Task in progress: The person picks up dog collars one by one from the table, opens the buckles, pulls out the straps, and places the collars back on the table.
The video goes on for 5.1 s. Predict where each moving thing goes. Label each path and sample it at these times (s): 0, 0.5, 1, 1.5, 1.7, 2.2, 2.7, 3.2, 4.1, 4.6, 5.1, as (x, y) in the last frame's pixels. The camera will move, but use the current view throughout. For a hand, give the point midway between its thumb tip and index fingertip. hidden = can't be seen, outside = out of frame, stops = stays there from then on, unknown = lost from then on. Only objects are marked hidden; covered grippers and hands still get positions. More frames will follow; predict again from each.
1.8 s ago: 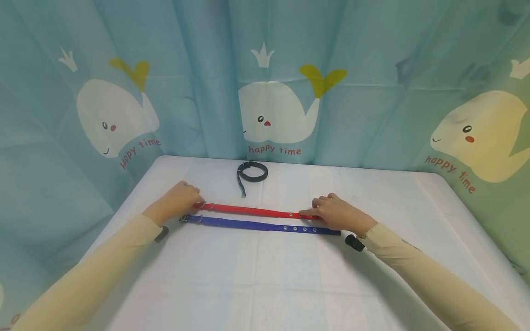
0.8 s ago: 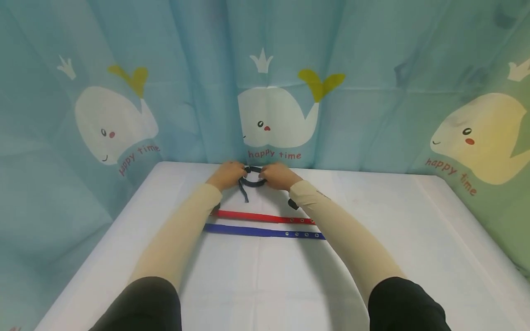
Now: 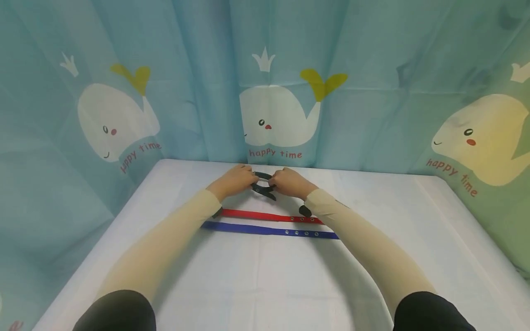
black dog collar: (263, 186) (273, 193) (281, 198) (284, 202) (284, 203) (280, 204) (281, 205) (287, 205) stops
left hand: (253, 187) (261, 195) (267, 199) (272, 204) (274, 204) (273, 204) (276, 204) (280, 206) stops
right hand: (272, 189) (283, 198) (292, 201) (292, 201) (288, 206) (294, 204) (291, 205) (285, 206) (290, 206) (288, 207) (287, 209)

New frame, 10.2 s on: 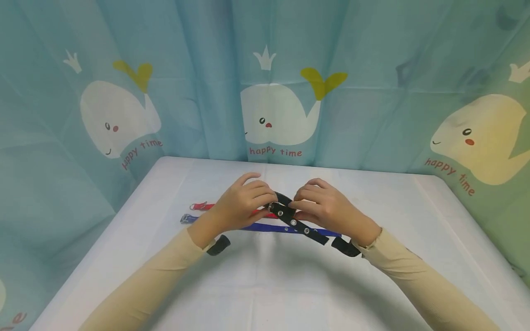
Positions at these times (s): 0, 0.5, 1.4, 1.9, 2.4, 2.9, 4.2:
left hand: (274, 207) (281, 211) (282, 211) (286, 211) (285, 209) (285, 208) (290, 212)

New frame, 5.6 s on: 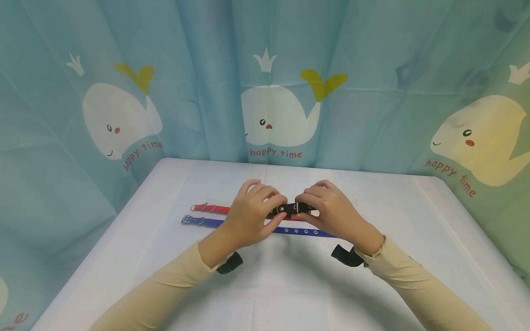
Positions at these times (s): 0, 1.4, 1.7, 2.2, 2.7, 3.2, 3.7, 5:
black dog collar: (291, 210) (291, 210) (291, 210) (290, 209) (289, 209) (289, 209) (289, 207) (287, 225)
left hand: (286, 210) (288, 210) (287, 210) (287, 209) (287, 210) (284, 208) (275, 206) (285, 214)

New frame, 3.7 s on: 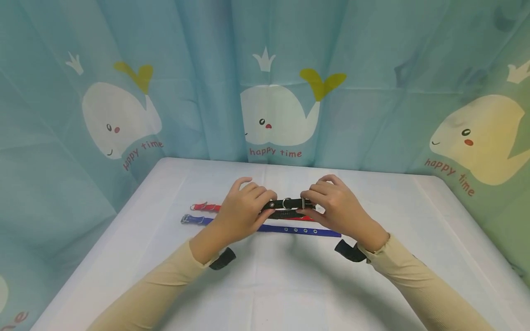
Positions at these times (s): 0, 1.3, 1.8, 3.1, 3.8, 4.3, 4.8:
black dog collar: (288, 206) (287, 224) (287, 226) (275, 200) (265, 197) (262, 202) (262, 201)
left hand: (275, 205) (285, 213) (280, 212) (220, 192) (204, 192) (201, 197) (202, 198)
right hand: (302, 207) (289, 212) (291, 214) (330, 208) (323, 202) (315, 205) (317, 207)

